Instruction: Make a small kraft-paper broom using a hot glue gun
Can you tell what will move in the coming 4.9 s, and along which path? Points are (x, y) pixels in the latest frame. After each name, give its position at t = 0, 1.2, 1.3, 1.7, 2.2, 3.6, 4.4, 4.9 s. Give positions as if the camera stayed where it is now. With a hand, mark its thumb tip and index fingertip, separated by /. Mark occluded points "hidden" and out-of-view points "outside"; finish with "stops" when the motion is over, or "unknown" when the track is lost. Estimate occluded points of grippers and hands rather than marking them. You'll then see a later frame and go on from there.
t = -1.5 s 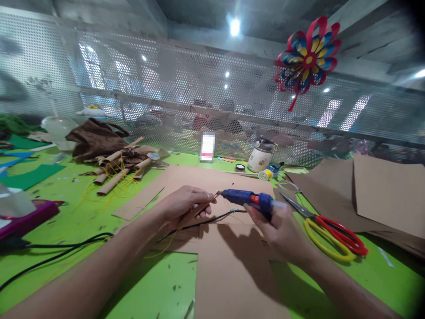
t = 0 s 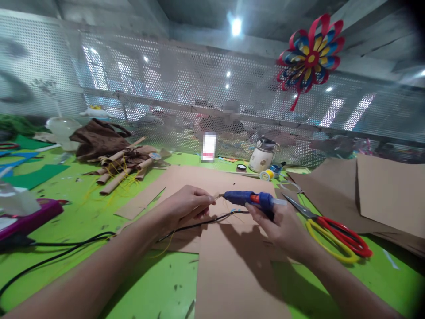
blue hot glue gun: (258, 202) (260, 199) (260, 199) (261, 202) (267, 196) (258, 194) (255, 195) (254, 198)
narrow folded kraft-paper strip: (209, 204) (200, 214) (200, 215) (201, 213) (212, 201) stops
left hand: (216, 202)/(216, 209) (217, 211)/(213, 219) (216, 212)/(212, 221) (213, 209)/(209, 219) (217, 205)/(212, 207) (217, 203)/(212, 211) stops
right hand: (249, 208)/(257, 220) (257, 195)/(257, 212) (257, 195)/(257, 211) (259, 197)/(260, 214) (265, 191)/(262, 207) (255, 193)/(254, 215) (250, 201)/(257, 218) (251, 206)/(259, 220)

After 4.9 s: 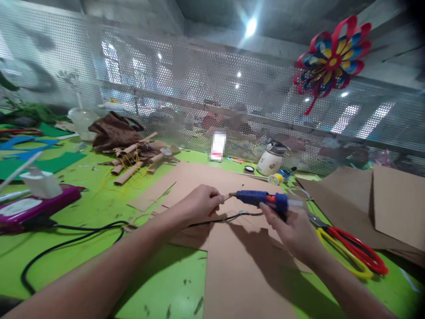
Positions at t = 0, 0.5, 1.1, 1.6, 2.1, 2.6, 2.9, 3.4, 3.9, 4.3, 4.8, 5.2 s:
left hand: (226, 200)/(222, 209) (226, 199)/(221, 208) (228, 201)/(228, 209) (227, 201)/(226, 208) (226, 194)/(219, 200) (224, 196)/(218, 200) (223, 197)/(218, 201) (225, 198)/(219, 204) stops

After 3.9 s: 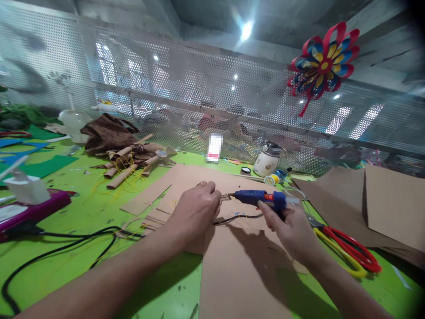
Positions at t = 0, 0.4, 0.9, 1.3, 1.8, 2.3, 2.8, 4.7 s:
right hand: (260, 207)/(270, 226) (259, 208)/(270, 228) (260, 207)/(269, 223) (260, 204)/(263, 225) (262, 203)/(275, 230) (260, 200)/(259, 218) (262, 203)/(271, 226) unknown

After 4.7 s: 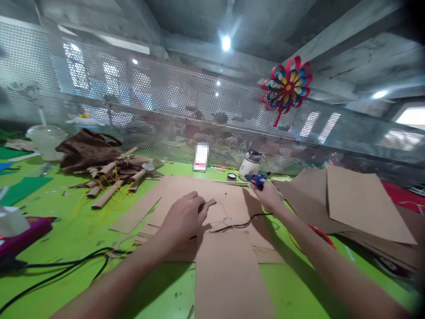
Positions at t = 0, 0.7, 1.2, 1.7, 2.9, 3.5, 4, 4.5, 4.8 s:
blue hot glue gun: hidden (235, 195) (235, 207) stops
narrow folded kraft-paper strip: (210, 204) (229, 231) (222, 222) (208, 266) (207, 302) stops
yellow string: (223, 211) (239, 249) (238, 240) (229, 271) (230, 287) (228, 289) (221, 299) (250, 301) (262, 303)
left hand: (206, 205)/(203, 212) (228, 234)/(225, 238) (230, 225)/(220, 228) (206, 274)/(208, 270) (202, 309)/(197, 311) (202, 315)/(204, 308) (202, 312)/(203, 308) stops

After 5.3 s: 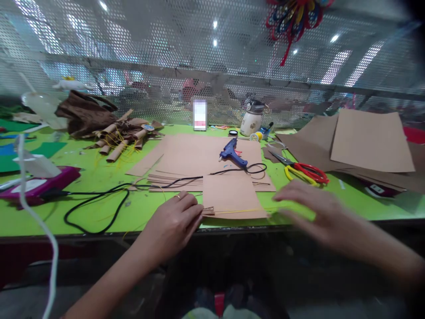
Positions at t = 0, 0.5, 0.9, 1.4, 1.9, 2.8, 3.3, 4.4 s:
small kraft-paper sheet: (232, 196) (226, 194) stops
left hand: (202, 215)/(204, 214) (202, 216)/(205, 216) (202, 214)/(198, 220) (202, 214)/(201, 217) (200, 215)/(201, 218) (202, 215)/(202, 217) (199, 219)/(210, 213) (202, 218)/(208, 214)
right hand: (284, 207)/(275, 200) (240, 208)/(240, 214) (234, 200)/(237, 205) (239, 205)/(242, 210) (247, 210)/(244, 219) (235, 203)/(239, 207) (233, 204)/(236, 207) (225, 202)/(221, 203)

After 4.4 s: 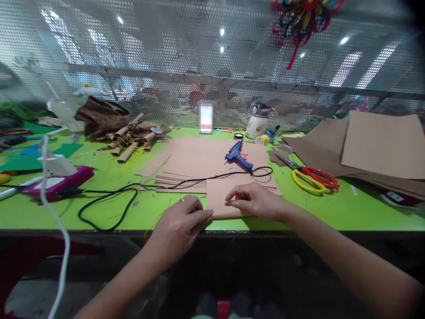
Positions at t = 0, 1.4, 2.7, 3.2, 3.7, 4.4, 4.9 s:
right hand: (230, 204)/(226, 204) (244, 217)/(243, 215) (241, 204)/(237, 206) (255, 207)/(253, 209) (255, 215)/(251, 217) (251, 208)/(245, 209) (250, 208)/(244, 208)

